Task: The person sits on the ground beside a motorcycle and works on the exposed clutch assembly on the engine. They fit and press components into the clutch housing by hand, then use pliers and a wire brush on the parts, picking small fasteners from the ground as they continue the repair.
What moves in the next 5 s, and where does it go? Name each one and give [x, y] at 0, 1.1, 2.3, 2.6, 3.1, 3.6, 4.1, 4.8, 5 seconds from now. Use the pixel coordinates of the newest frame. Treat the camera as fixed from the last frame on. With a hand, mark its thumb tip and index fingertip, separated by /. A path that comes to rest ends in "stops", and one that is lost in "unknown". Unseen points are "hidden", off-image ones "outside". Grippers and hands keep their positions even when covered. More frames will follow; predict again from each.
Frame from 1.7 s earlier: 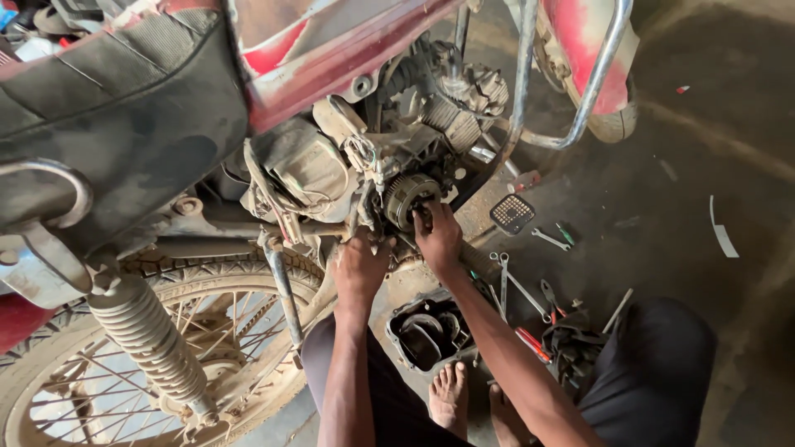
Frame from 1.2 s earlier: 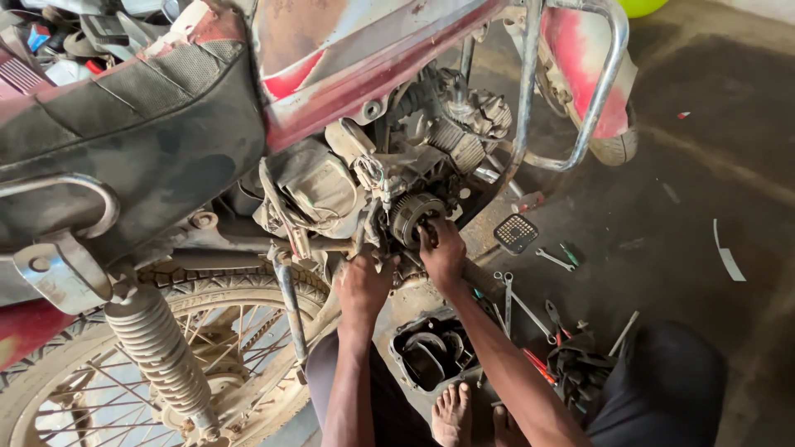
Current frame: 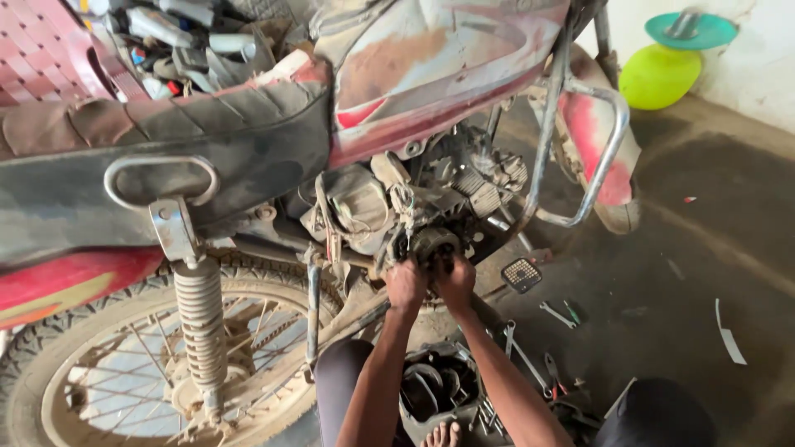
red-handled pliers: [554, 380] [554, 380] [554, 380] [554, 380] [554, 380] [554, 380] [564, 366] [578, 346] [583, 342]
red-handled screwdriver: [528, 382] [528, 382] [528, 382] [528, 382] [528, 382] [528, 382] [513, 380] [573, 356] [605, 334]
left hand: [422, 265]/[414, 263] [420, 268]/[413, 262] [447, 288]/[434, 276] [464, 298]/[441, 284] [464, 306]/[441, 276] [468, 304]/[447, 280] [471, 308]/[452, 287] [498, 322]/[481, 316] [500, 328]/[490, 312]
right hand: [437, 255]/[444, 257] [435, 262]/[443, 261] [593, 307]/[582, 311] [533, 371]/[535, 369] [544, 387]/[552, 367] [540, 369]/[546, 373] [518, 401]/[527, 390] [544, 357]/[566, 354] [566, 338]/[582, 337]

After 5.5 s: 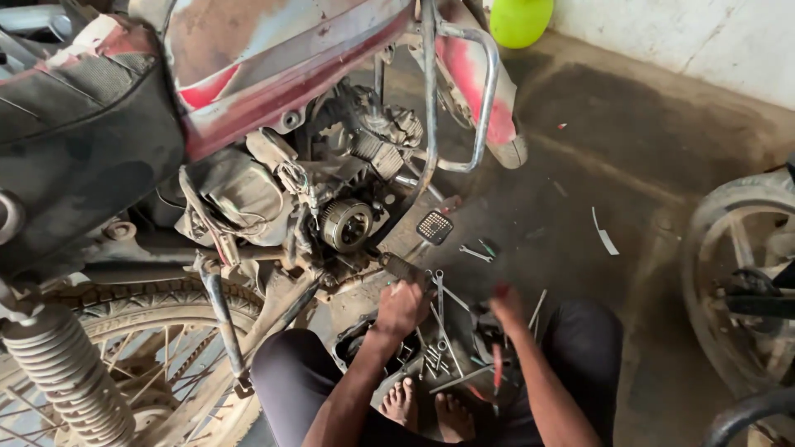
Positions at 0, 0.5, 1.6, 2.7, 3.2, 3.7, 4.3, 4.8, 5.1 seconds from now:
red-handled pliers: [501, 296] [476, 350] [463, 279] [466, 291] [480, 301] [466, 250] [484, 259] [474, 256] [461, 262]
red-handled screwdriver: hidden hidden [466, 300] [428, 319] [415, 289] [405, 253] [393, 227] [388, 226] [374, 221]
left hand: [426, 298]/[414, 292] [445, 298]/[428, 289] [468, 307]/[466, 281] [440, 288]/[457, 295] [416, 268]/[426, 267] [417, 269]/[406, 264] [431, 235]/[427, 226] [431, 229]/[431, 216] [428, 213]/[421, 209]
right hand: [493, 295]/[499, 298] [474, 356]/[479, 351] [480, 298]/[484, 293] [432, 327]/[431, 288] [448, 319]/[456, 303] [441, 269]/[448, 258] [479, 245]/[478, 238] [464, 263]/[460, 248] [451, 278]/[447, 253]

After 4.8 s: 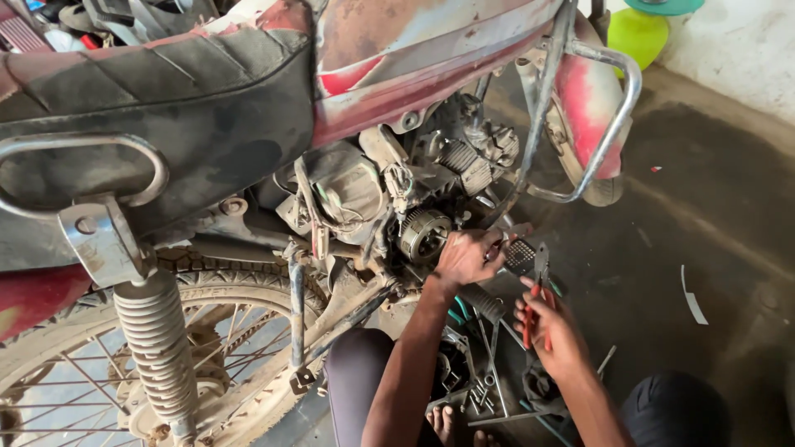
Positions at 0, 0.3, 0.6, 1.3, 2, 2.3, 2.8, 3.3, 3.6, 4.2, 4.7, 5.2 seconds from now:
red-handled pliers: [537, 292] [524, 297] [521, 301] [523, 294] [512, 243] [530, 234] [508, 234] [547, 249] [539, 257] [491, 243] [549, 233] [521, 237]
red-handled screwdriver: [479, 251] [474, 244] [479, 235] [482, 233] [478, 230] [482, 230] [477, 229] [472, 229] [469, 225] [462, 236] [479, 227] [476, 226]
left hand: [498, 254]/[499, 240] [500, 237]/[492, 231] [499, 235]/[490, 227] [492, 231]/[484, 223] [487, 228]/[478, 218] [488, 225]/[480, 219] [485, 227]/[476, 220] [479, 223]/[471, 216] [476, 224]/[472, 213] [472, 226]/[457, 217] [486, 227]/[476, 217] [483, 225]/[474, 214]
right hand: [528, 298]/[523, 280] [515, 313]/[511, 283] [512, 314]/[508, 288] [516, 312]/[513, 290] [510, 263]/[519, 225] [517, 252]/[528, 216] [519, 255]/[513, 215] [540, 272]/[551, 237] [533, 277]/[543, 244] [501, 259]/[496, 220] [533, 252]/[558, 217] [514, 257]/[525, 229]

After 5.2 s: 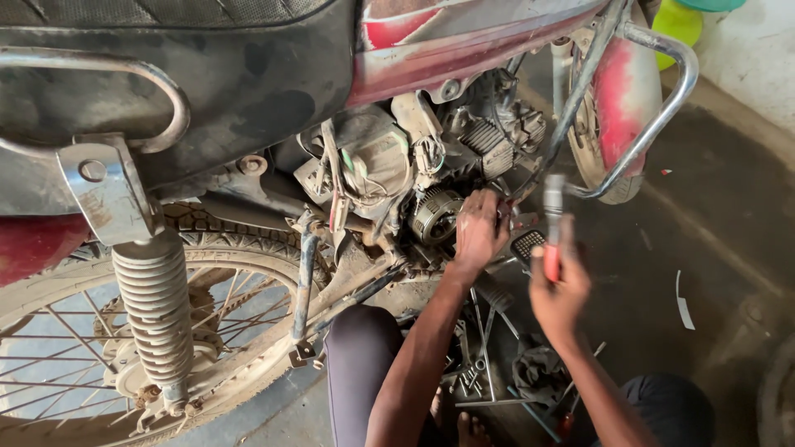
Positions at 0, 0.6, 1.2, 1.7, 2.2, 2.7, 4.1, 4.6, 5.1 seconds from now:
red-handled pliers: [551, 233] [577, 222] [629, 222] [558, 232] [548, 236] [543, 244] [528, 245] [521, 329] [519, 365]
red-handled screwdriver: [497, 215] [494, 222] [493, 216] [475, 213] [492, 219] [485, 217] [485, 225] [497, 326] [504, 385]
left hand: [504, 215]/[497, 203] [507, 220]/[495, 204] [498, 214]/[493, 206] [487, 209]/[481, 202] [512, 214]/[496, 212] [506, 204]/[493, 207] [497, 209]/[487, 199] [579, 353]/[569, 347] [505, 365]/[497, 362]
right hand: [539, 254]/[558, 226] [570, 242]/[588, 203] [603, 244]/[634, 209] [550, 254]/[573, 215] [537, 256]/[558, 221] [532, 268]/[553, 230] [536, 253]/[527, 224] [582, 332]/[584, 335] [498, 362]/[528, 365]

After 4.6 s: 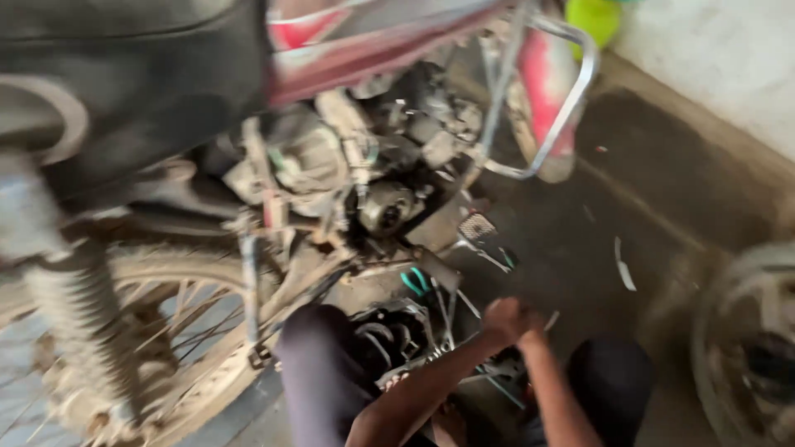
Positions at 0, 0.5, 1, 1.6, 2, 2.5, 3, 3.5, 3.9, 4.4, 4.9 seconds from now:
red-handled pliers: [467, 305] [484, 337] [534, 285] stops
red-handled screwdriver: [448, 304] [471, 357] [503, 308] stops
left hand: [528, 318]/[519, 313] [469, 341]/[462, 340] [460, 307]/[454, 300] [406, 219]/[406, 196] [415, 210]/[415, 190] [403, 214]/[400, 203] [403, 215]/[399, 204] [408, 224]/[408, 209] [409, 218]/[407, 207] stops
right hand: [530, 298]/[532, 301] [463, 339]/[491, 339] [479, 234]/[484, 228] [422, 196]/[417, 184] [421, 198]/[418, 188] [422, 196]/[420, 185] [420, 196]/[420, 188] [425, 202]/[425, 198] [423, 200]/[424, 194] stops

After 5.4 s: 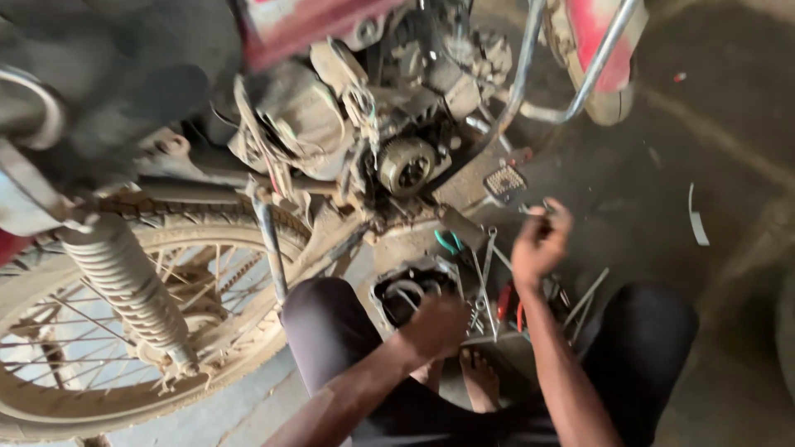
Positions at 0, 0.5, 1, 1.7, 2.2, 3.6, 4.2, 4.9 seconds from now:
small metal clutch nut: [537, 211] [438, 268] hidden hidden hidden hidden hidden hidden
left hand: [453, 332]/[455, 324] [469, 369]/[463, 373] [442, 252]/[424, 221] [444, 244]/[426, 224] [448, 242]/[426, 226] [405, 226]/[412, 229] [392, 214]/[401, 219] [392, 211]/[401, 216]
right hand: [537, 209]/[548, 202] [438, 268]/[440, 262] [435, 274]/[426, 263] [424, 283]/[417, 268] [436, 281]/[425, 271] [435, 270]/[432, 251] [440, 282]/[438, 264] [451, 296]/[449, 287]

